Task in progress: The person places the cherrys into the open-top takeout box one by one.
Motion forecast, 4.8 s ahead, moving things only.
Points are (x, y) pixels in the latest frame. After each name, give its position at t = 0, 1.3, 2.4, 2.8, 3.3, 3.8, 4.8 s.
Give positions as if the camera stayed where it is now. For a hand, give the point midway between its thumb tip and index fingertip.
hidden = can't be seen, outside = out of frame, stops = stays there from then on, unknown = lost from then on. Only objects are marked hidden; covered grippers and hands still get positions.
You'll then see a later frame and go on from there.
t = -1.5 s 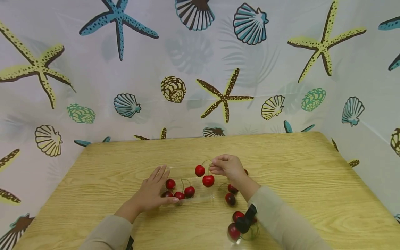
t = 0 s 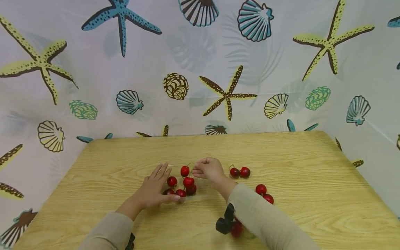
right hand: (186, 160) (182, 165) (193, 160) (205, 159) (218, 160) (226, 163) (231, 172)

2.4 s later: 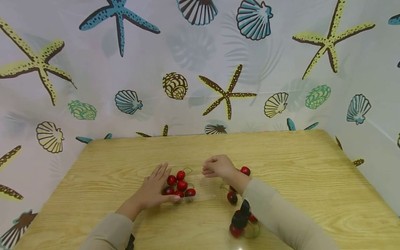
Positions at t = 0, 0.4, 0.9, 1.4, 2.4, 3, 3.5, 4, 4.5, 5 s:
pair of red cherries: (264, 195) (264, 195) (264, 195) (264, 195) (264, 195) (271, 199) (274, 203) (275, 201) (269, 199) (260, 191)
right hand: (193, 160) (205, 158) (217, 159) (225, 163) (231, 172) (238, 178) (244, 189) (245, 184) (243, 181) (236, 173)

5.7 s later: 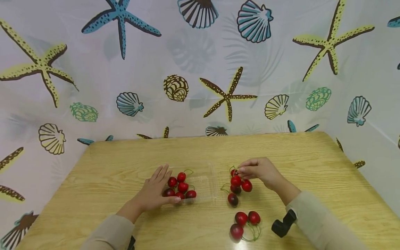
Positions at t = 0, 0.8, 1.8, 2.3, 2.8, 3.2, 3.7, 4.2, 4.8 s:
pair of red cherries: (241, 183) (219, 183) (200, 183) (197, 186) (199, 187) (201, 187) stops
right hand: (225, 164) (209, 162) (193, 163) (188, 167) (189, 168) (191, 167) (193, 167) (204, 167) (218, 172)

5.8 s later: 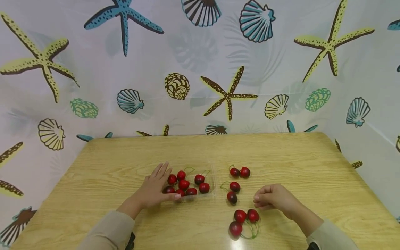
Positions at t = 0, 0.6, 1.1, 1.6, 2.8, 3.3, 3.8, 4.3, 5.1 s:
pair of red cherries: (247, 216) (247, 216) (246, 217) (244, 215) (239, 209) (241, 206) (240, 202) (232, 194) (219, 178)
right hand: (238, 190) (243, 203) (244, 211) (241, 210) (236, 201) (236, 197) (234, 191) (226, 183) (216, 170)

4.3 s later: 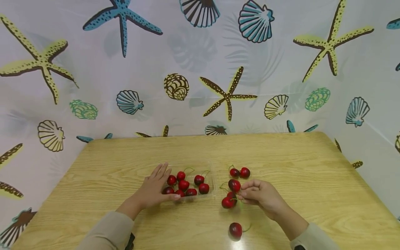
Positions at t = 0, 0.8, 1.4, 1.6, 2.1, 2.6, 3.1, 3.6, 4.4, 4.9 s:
pair of red cherries: (231, 194) (219, 178) (208, 172) (205, 173) (200, 173) (196, 176) (195, 176) (193, 176) (192, 174) (190, 174)
right hand: (226, 184) (215, 171) (204, 166) (201, 165) (196, 165) (193, 167) stops

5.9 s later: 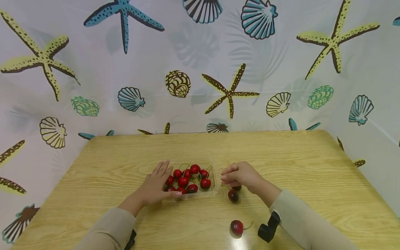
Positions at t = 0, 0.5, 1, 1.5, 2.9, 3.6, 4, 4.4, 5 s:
single dark red cherry: (236, 228) (236, 228) (236, 228) (236, 228) (236, 226) (231, 217) (228, 209) (223, 191) (208, 175)
right hand: (210, 171) (220, 178) (231, 189) (234, 199) (236, 216) (234, 211) (230, 203) (224, 189) (209, 176)

